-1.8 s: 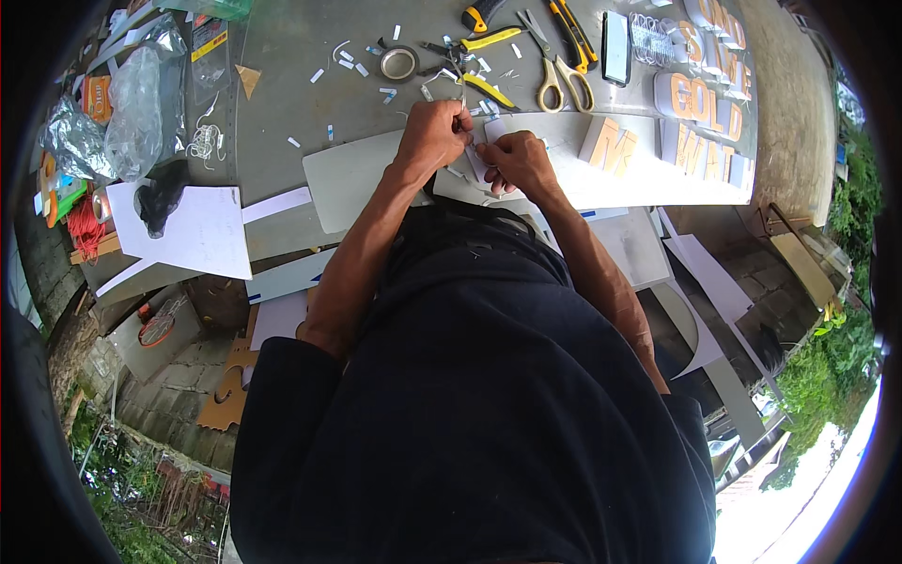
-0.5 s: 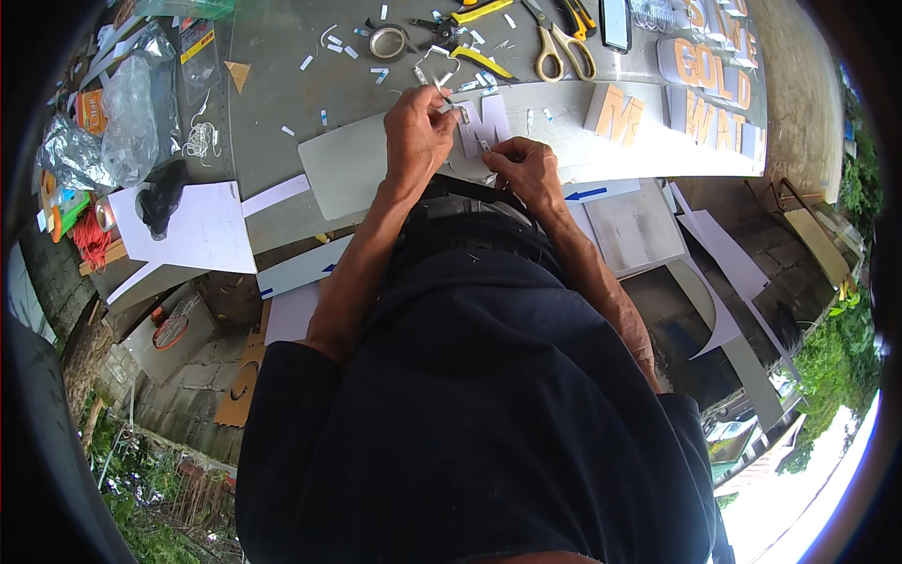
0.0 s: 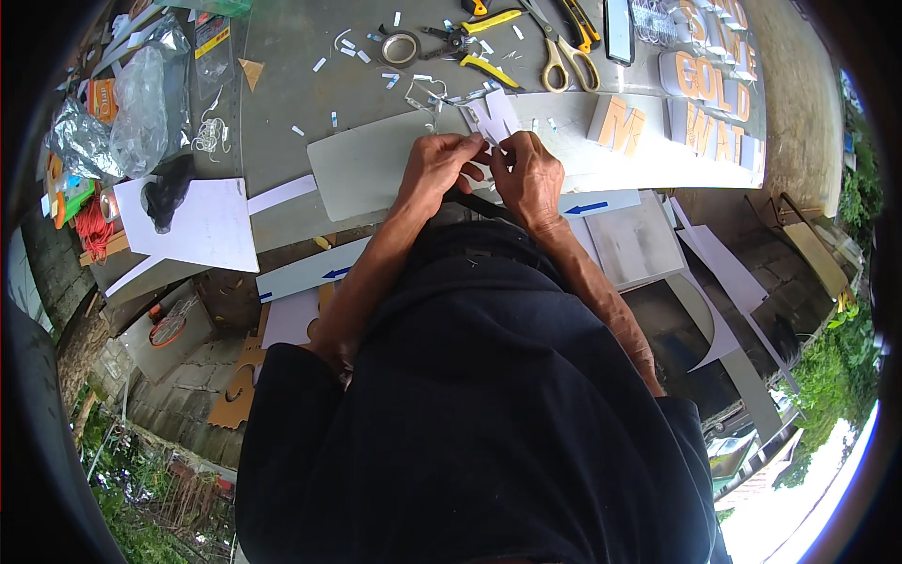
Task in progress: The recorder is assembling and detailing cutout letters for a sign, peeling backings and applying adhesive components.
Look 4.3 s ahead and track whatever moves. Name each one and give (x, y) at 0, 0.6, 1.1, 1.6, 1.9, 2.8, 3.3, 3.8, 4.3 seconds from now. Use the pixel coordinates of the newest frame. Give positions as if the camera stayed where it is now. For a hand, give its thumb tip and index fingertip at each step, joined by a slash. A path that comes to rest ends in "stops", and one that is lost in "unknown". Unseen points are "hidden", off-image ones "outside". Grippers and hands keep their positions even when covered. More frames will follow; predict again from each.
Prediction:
left hand: (480, 139)/(481, 148) (479, 149)/(481, 158) (482, 151)/(482, 159) (490, 140)/(486, 152) (475, 133)/(475, 112) (475, 151)/(480, 131) (480, 152)/(483, 134) (471, 141)/(475, 129) (476, 150)/(481, 136)
right hand: (498, 151)/(509, 148) (483, 163)/(493, 156) (488, 153)/(491, 157) (505, 155)/(520, 146) (512, 153)/(510, 160) (505, 145)/(506, 151) (503, 147)/(499, 155) stops

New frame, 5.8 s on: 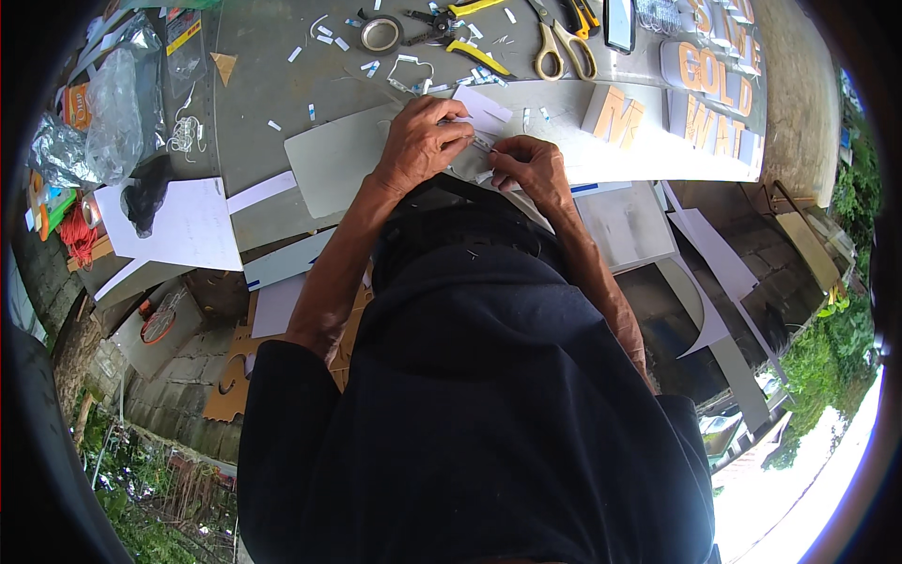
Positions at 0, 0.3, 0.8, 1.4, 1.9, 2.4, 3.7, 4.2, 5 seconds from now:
left hand: (467, 139)/(467, 135) (467, 138)/(468, 132) (468, 139)/(469, 133) (468, 138)/(469, 131) (468, 138)/(468, 133) (466, 140)/(466, 136) (468, 145)/(479, 111) (473, 135)/(479, 107) (472, 137)/(465, 111)
right hand: (494, 155)/(493, 155) (493, 154)/(493, 154) (494, 145)/(493, 152) (502, 137)/(496, 152) (497, 141)/(493, 152) (489, 142)/(491, 152) (487, 143)/(491, 152) (489, 141)/(493, 151) (499, 165)/(502, 167)

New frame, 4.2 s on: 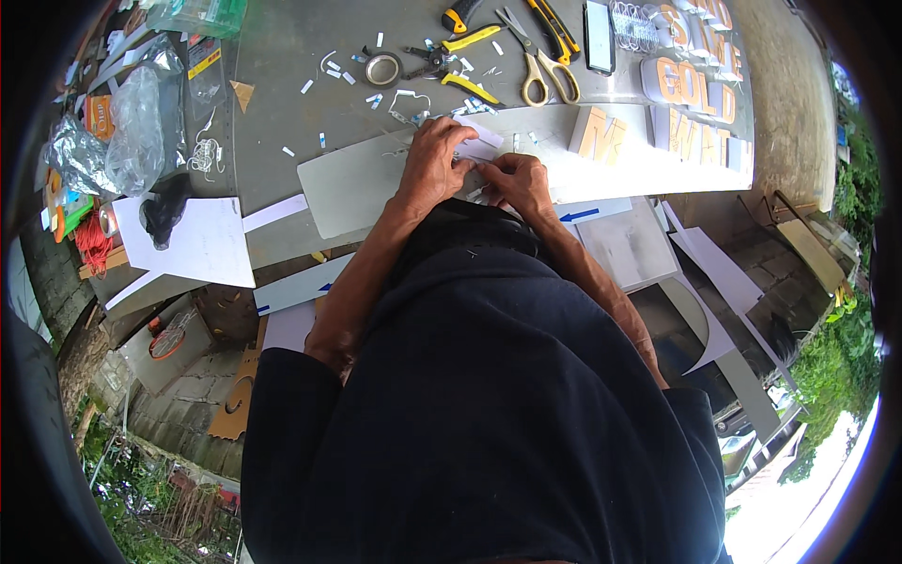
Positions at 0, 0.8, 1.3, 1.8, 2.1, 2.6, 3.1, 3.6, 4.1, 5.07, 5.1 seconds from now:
left hand: (469, 161)/(473, 135) (468, 163)/(461, 139) (468, 162)/(465, 138) (475, 153)/(461, 135) (465, 154)/(461, 138) (462, 160)/(461, 150) (456, 153)/(462, 149) (457, 154)/(465, 148) (451, 153)/(459, 148) (458, 161)/(462, 154) (458, 161)/(462, 154)
right hand: (484, 167)/(488, 177) (494, 189)/(498, 191) (484, 148)/(478, 137) (476, 148)/(471, 137) (487, 155)/(481, 149) (486, 168)/(484, 159) (481, 167)/(483, 162) (483, 168)/(484, 165) (482, 165)/(485, 161) (486, 168)/(488, 169) (486, 168)/(489, 169)

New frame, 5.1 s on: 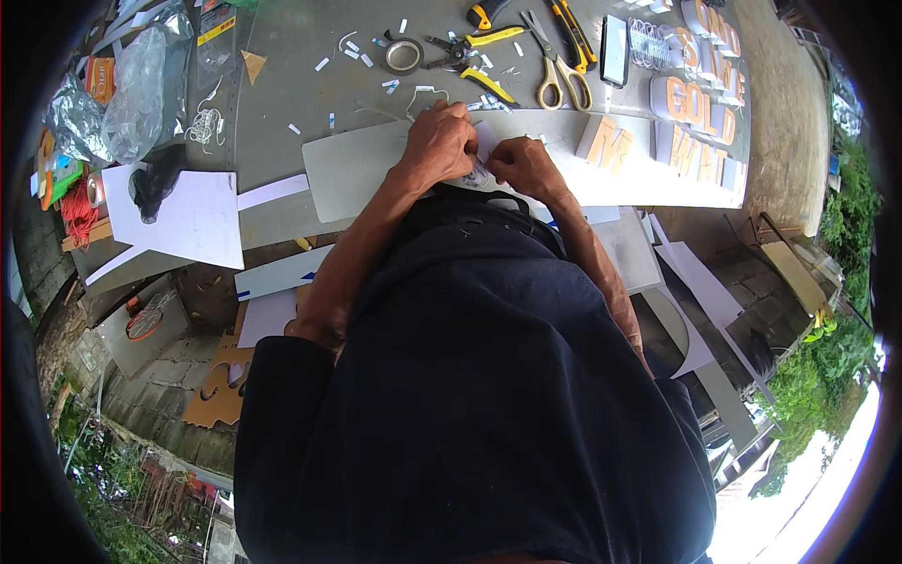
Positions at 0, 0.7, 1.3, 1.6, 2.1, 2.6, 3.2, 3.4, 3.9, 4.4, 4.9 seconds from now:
right hand: (492, 165)/(493, 167) (488, 162)/(485, 155) (487, 163)/(484, 156) (483, 165)/(482, 156) (484, 164)/(480, 156) (480, 163)/(476, 155) (478, 163)/(475, 155) (480, 164)/(478, 155) (483, 164)/(484, 158) (482, 160)/(485, 158) (486, 162)/(490, 162)

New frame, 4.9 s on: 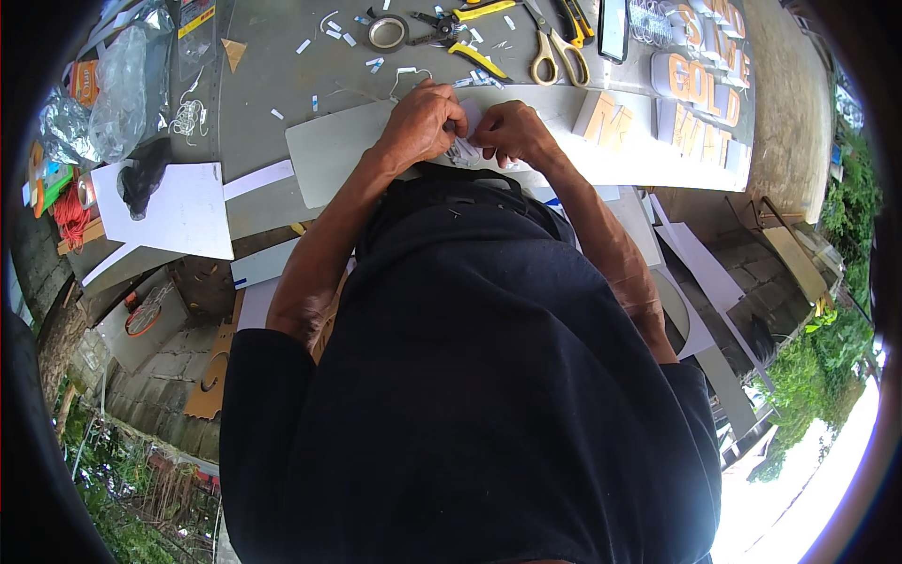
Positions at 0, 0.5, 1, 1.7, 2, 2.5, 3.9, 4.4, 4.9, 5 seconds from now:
left hand: (451, 133)/(457, 131) (451, 135)/(457, 131) (447, 131)/(459, 127) (453, 139)/(460, 132) (456, 138)/(462, 128) (454, 140)/(464, 131) (452, 143)/(454, 131) (448, 151)/(460, 127) stops

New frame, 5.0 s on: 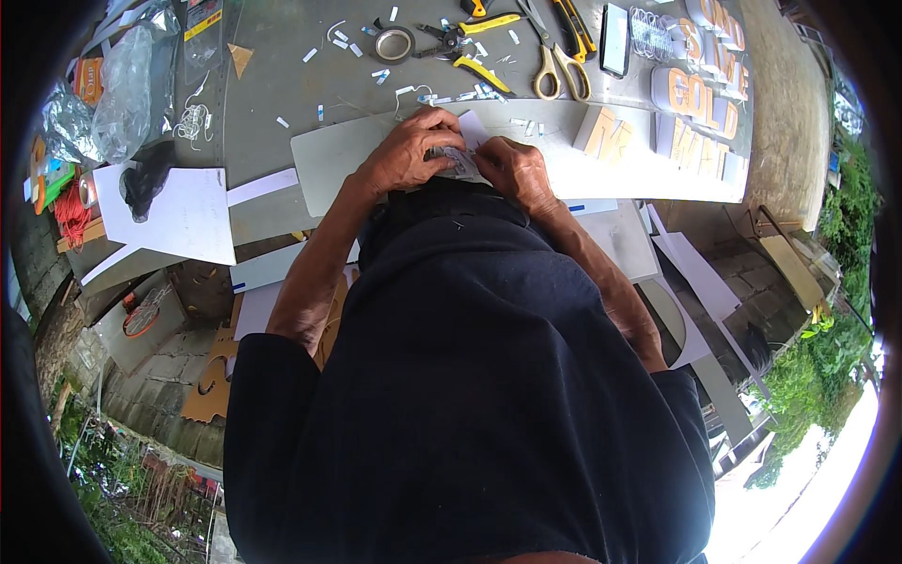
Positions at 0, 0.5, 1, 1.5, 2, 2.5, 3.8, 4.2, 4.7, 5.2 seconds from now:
left hand: (448, 165)/(463, 146) (455, 162)/(460, 143) (457, 154)/(455, 145) (456, 150)/(455, 145) stops

